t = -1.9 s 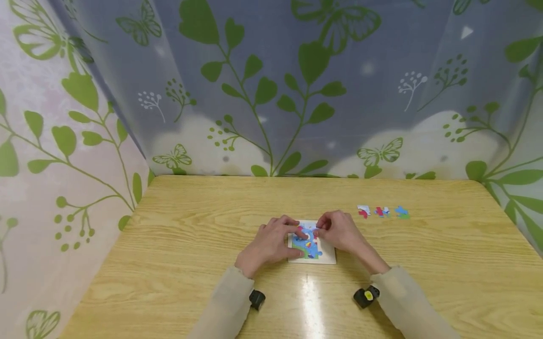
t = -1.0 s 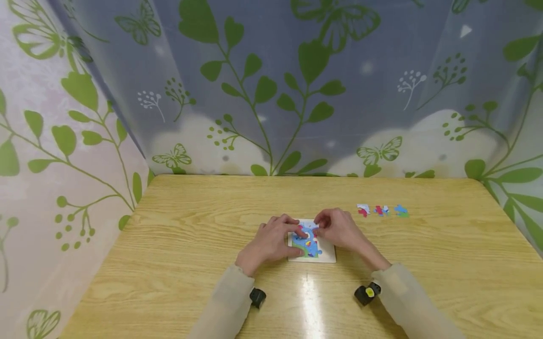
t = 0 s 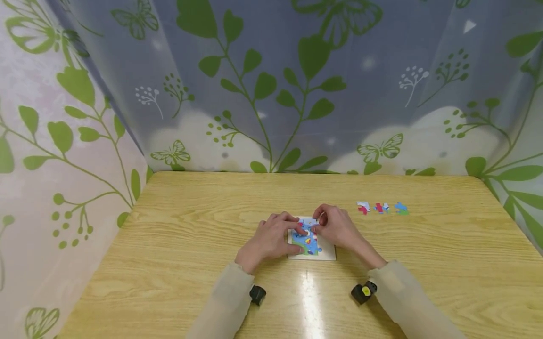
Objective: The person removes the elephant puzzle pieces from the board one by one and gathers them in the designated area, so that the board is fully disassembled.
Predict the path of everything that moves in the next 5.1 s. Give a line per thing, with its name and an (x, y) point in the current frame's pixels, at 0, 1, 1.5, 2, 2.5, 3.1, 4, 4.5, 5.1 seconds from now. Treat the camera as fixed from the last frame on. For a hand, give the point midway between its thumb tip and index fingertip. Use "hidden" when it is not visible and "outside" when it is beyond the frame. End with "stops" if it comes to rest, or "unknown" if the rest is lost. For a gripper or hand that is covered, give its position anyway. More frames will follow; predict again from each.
light blue puzzle piece with red and pink tabs: (309, 223) (309, 223) (314, 221) (332, 223) (348, 227) (363, 225) (365, 224) hidden hidden
right hand: (312, 221) (313, 219) (317, 216) (336, 217) (349, 220) (364, 219) (365, 218) (354, 218) (326, 229)

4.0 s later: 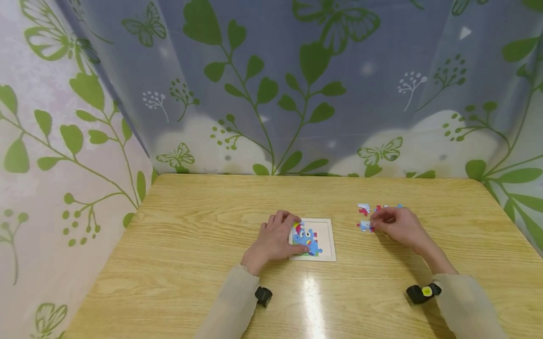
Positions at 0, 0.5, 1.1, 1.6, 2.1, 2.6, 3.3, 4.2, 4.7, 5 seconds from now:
right hand: (365, 219) (355, 220) (327, 230) (314, 230) (310, 232) stops

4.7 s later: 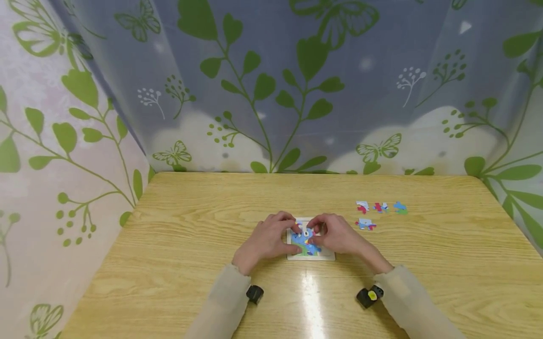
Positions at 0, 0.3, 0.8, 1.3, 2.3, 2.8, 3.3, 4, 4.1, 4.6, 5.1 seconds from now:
blue puzzle piece with elephant eye: (309, 236) (309, 236) (309, 236) (309, 236) (310, 235) (310, 235) (310, 235) (327, 233) (330, 233) (346, 230) (365, 229)
right hand: (307, 232) (308, 232) (308, 232) (307, 232) (309, 233) (309, 233) (309, 230) (324, 224) (328, 224) (343, 221) (360, 221)

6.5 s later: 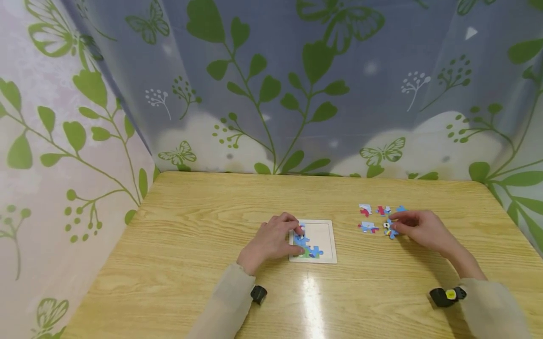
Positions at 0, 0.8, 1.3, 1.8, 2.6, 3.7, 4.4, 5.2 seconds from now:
right hand: (384, 220) (375, 224) (344, 230) (324, 238) (316, 247) (315, 248) (317, 248) (323, 244)

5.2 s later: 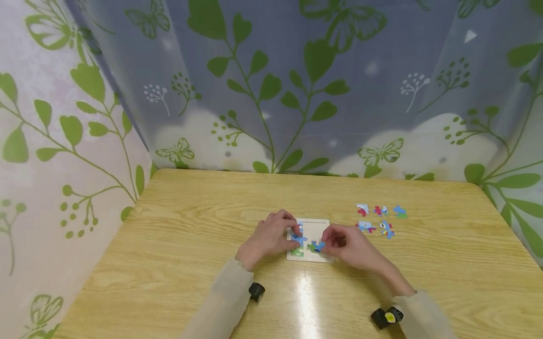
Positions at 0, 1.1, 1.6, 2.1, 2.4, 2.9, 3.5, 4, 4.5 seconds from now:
blue and green puzzle piece with elephant foot: (316, 247) (365, 244) (386, 241) (400, 235) (407, 230) (406, 229) (404, 229) (404, 229) hidden
right hand: (320, 243) (365, 237) (387, 233) (401, 226) (406, 223) (405, 222) (401, 223) (398, 220) (376, 219)

